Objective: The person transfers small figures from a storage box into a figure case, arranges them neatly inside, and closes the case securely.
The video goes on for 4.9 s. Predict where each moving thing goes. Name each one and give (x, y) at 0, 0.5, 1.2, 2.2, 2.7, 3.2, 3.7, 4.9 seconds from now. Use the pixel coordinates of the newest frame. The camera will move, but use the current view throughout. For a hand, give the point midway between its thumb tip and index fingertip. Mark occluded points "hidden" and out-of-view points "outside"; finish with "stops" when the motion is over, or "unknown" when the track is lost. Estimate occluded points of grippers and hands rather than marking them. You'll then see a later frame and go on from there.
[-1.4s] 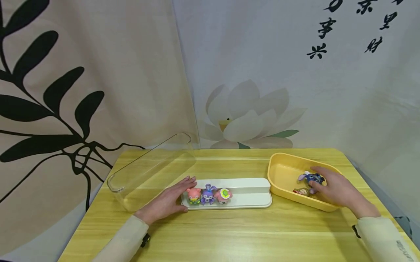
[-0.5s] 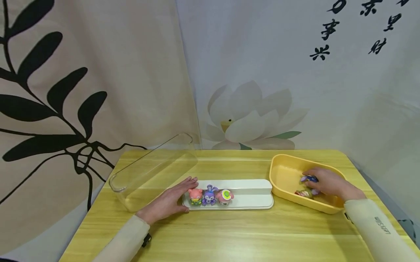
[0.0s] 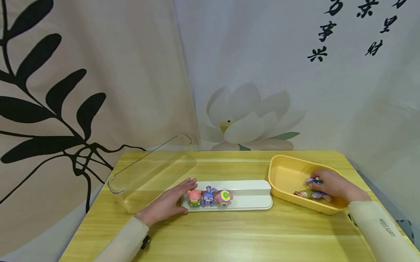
blue Stitch figure: (318, 186) (324, 190) (322, 187) (300, 188) (284, 191) (269, 196) (257, 199) (249, 199)
right hand: (305, 184) (309, 186) (313, 179) (297, 178) (281, 182) (266, 186) (252, 189) (251, 194)

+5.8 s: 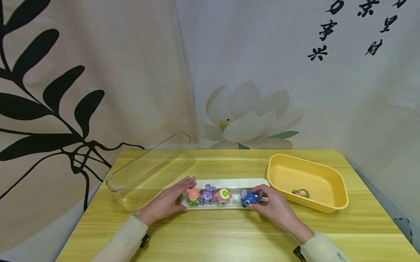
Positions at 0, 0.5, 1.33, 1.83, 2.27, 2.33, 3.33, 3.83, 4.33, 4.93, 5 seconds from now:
right hand: (246, 200) (243, 197) (244, 191) (259, 185) (277, 179) (281, 178) (300, 176) (298, 179) (296, 184) (295, 188) (295, 189)

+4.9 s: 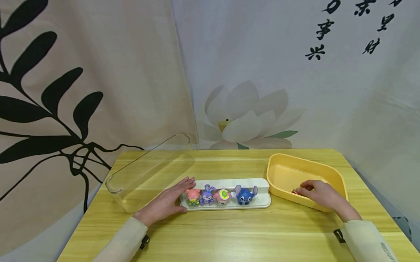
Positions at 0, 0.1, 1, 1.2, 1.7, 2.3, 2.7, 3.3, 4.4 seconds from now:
small doll figure with olive hair and pink dress: (299, 191) (299, 191) (302, 184) (302, 180) (298, 178) (284, 183) (276, 188) (269, 195) (263, 197)
right hand: (294, 188) (294, 189) (296, 179) (298, 176) (294, 173) (280, 180) (271, 185) (264, 194) (255, 197)

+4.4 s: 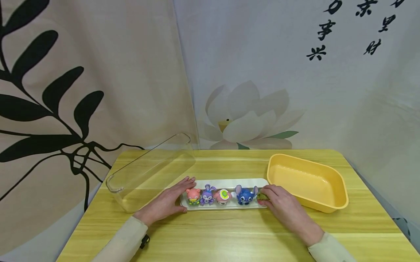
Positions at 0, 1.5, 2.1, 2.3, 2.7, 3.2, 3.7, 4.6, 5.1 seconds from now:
clear plastic case cover: (152, 172) (152, 172) (152, 172) (152, 172) (155, 169) (166, 157) (198, 151) (225, 165) (227, 176)
right hand: (255, 197) (267, 174) (266, 168) (267, 168) (268, 167) (261, 158) (258, 151) (267, 164) (270, 173)

